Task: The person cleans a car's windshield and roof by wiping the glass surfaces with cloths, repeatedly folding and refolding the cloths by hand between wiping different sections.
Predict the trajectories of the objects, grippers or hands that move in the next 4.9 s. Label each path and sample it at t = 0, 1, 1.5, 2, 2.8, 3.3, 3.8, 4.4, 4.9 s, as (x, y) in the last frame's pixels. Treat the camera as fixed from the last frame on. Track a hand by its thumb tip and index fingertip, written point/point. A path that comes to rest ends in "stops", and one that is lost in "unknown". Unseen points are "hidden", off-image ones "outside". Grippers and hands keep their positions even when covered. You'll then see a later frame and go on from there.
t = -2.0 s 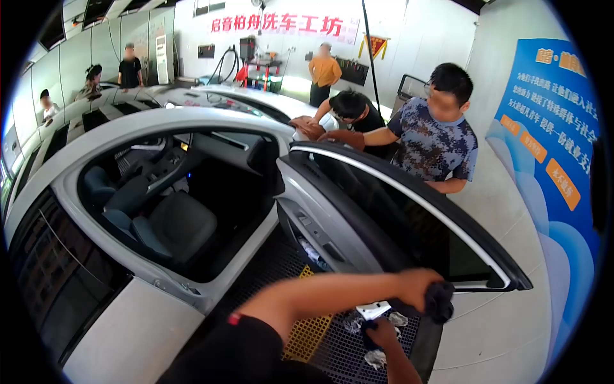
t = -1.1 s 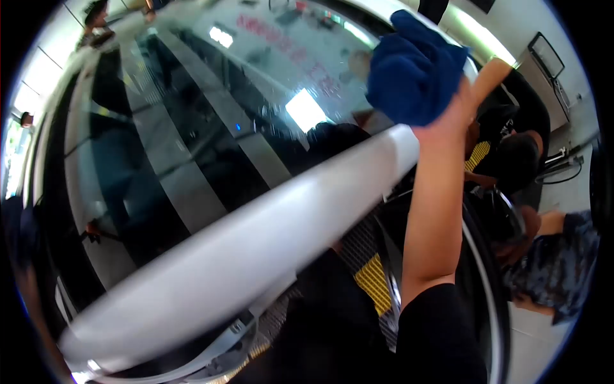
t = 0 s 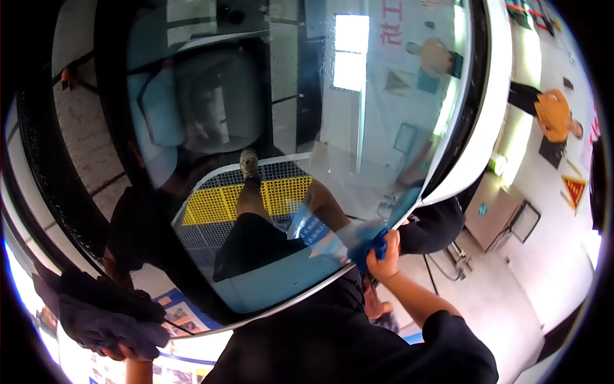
blue cloth: (368, 250) (364, 333) (434, 148) (277, 308) (173, 236) (272, 284) (488, 32) (466, 89) (465, 95)
dark purple cloth: (104, 324) (100, 321) (125, 333) stops
small light purple cloth: hidden (47, 275) (57, 288) (57, 288) (57, 288) (57, 288) hidden hidden hidden
left hand: (124, 326)/(93, 331) (134, 333)/(104, 340) unknown
right hand: (373, 250)/(382, 237) (386, 351)/(361, 342) (431, 148)/(440, 131) (265, 311)/(239, 323) (98, 183)/(40, 171) (239, 304)/(194, 313) (477, 5)/outside (476, 74)/(475, 83) unknown

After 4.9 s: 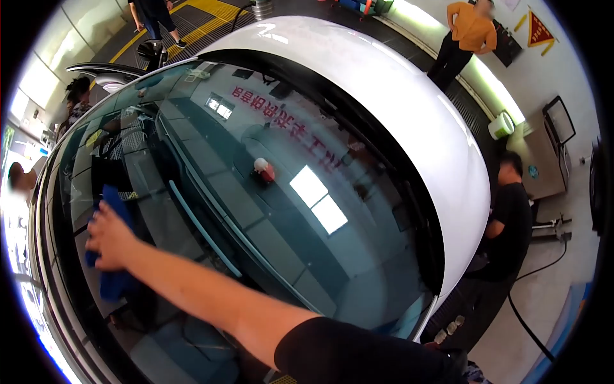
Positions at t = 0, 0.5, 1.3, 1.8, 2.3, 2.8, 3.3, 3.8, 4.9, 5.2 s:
blue cloth: (379, 187) (385, 192) (396, 275) outside (342, 374) (391, 341) (386, 270) (404, 269) (400, 204) (415, 266)
black windshield wiper: (414, 206) (414, 206) (414, 206) (414, 206) (414, 206) (414, 206) (433, 208) (417, 203) (432, 192) (430, 200)

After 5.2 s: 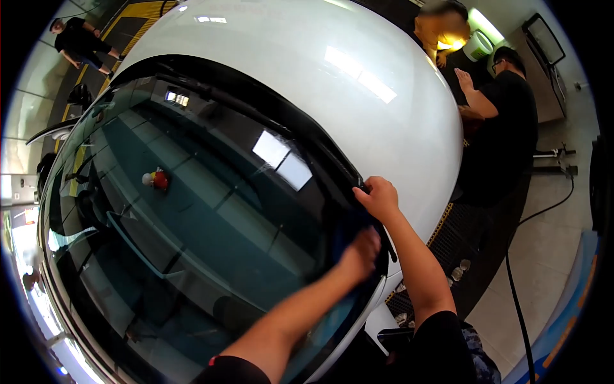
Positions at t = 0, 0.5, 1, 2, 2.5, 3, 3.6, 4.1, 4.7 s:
blue cloth: (351, 240) (225, 177) (295, 196) (239, 283) (198, 310) outside outside stops
dark purple cloth: outside outside outside outside outside outside outside outside (184, 374)
black windshield wiper: (338, 163) (329, 167) (325, 167) (324, 167) (264, 246) (238, 256) (205, 245) hidden hidden
left hand: (369, 263)/(376, 242) (238, 164)/(226, 142) (308, 201)/(308, 175) (250, 293)/(238, 267) (227, 332)/(208, 314) outside/(124, 380) outside unknown
right hand: (356, 190)/(367, 190) (348, 197)/(360, 196) (349, 203)/(356, 198) (364, 218)/(358, 230) (271, 317)/(271, 321) (251, 320)/(254, 322) (244, 321)/(253, 322) outside outside

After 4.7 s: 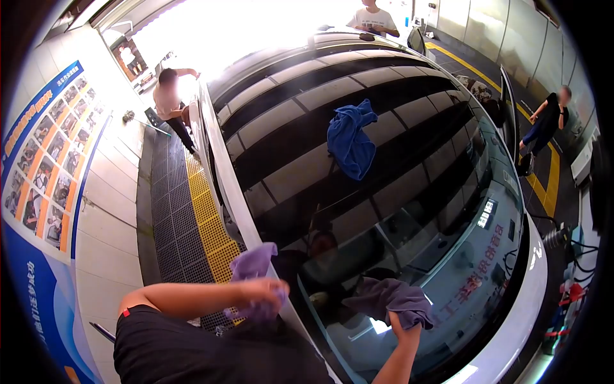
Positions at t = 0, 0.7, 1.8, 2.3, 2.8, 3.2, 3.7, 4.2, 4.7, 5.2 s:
small light purple cloth: (255, 280) hidden hidden hidden (222, 302) (221, 304) (223, 297) (216, 315) (229, 300) (234, 296)
left hand: (280, 304)/(286, 300) (252, 313)/(247, 308) (251, 318)/(261, 312) (249, 322)/(260, 319) (240, 324)/(242, 321) (245, 319)/(244, 316) (236, 318)/(239, 316) (234, 323)/(234, 321) (250, 315)/(251, 313) (246, 318)/(253, 317)

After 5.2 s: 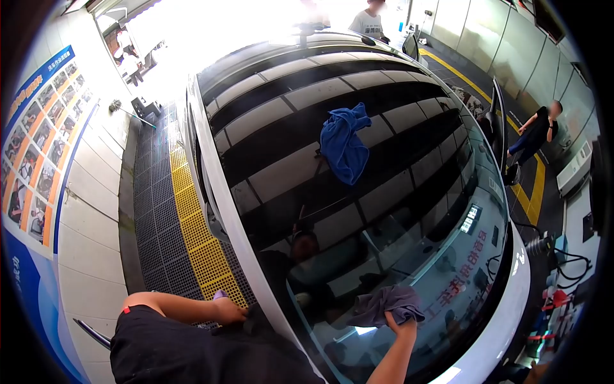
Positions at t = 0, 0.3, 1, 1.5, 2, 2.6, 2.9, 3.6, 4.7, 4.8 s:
dark purple cloth: (388, 305) (387, 306) (388, 307) (389, 309) (405, 301) (390, 305) (405, 358) (406, 366) (451, 330) (466, 277)
small light purple cloth: (220, 298) (210, 319) (209, 296) (208, 318) hidden hidden hidden hidden hidden hidden
left hand: (233, 321)/(240, 320) (225, 326)/(225, 324) (224, 320)/(227, 317) (229, 307)/(231, 303) (242, 285)/(253, 288) (268, 304)/(274, 310) (245, 323)/(235, 316) (384, 176)/(395, 160) (378, 155)/(386, 140) (379, 157)/(387, 142)
right hand: (383, 309)/(395, 299) (384, 309)/(393, 299) (383, 312)/(393, 300) (386, 318)/(402, 304) (370, 316)/(385, 299) (374, 293)/(402, 284) (416, 345)/(421, 357) (412, 358)/(419, 364) (464, 314)/(462, 327) (466, 258)/(477, 265)

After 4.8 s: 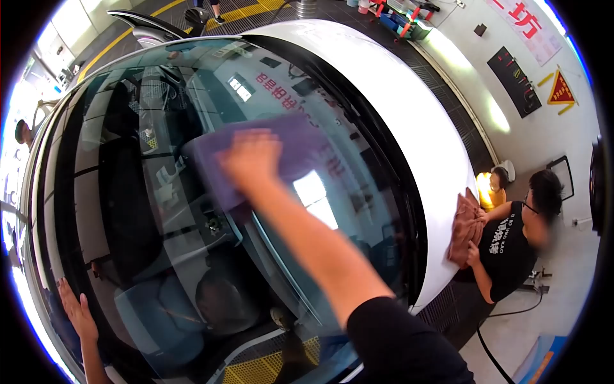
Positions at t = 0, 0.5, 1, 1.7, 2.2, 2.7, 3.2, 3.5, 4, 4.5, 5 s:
dark purple cloth: (257, 156) (180, 139) (368, 162) (364, 227) (239, 334) (383, 284) outside (342, 344) (365, 333) (384, 309) (264, 371)
left hand: (79, 295)/(63, 279) (77, 298)/(63, 281) (78, 291)/(62, 274) outside/(116, 382) outside outside outside outside outside outside outside
right hand: (222, 154)/(244, 130) (161, 141)/(178, 117) (361, 160)/(366, 149) (353, 222)/(369, 203) (220, 371)/(206, 338) (375, 281)/(390, 265) outside (340, 366)/(333, 348) (354, 329)/(379, 321) (380, 305)/(398, 297) outside

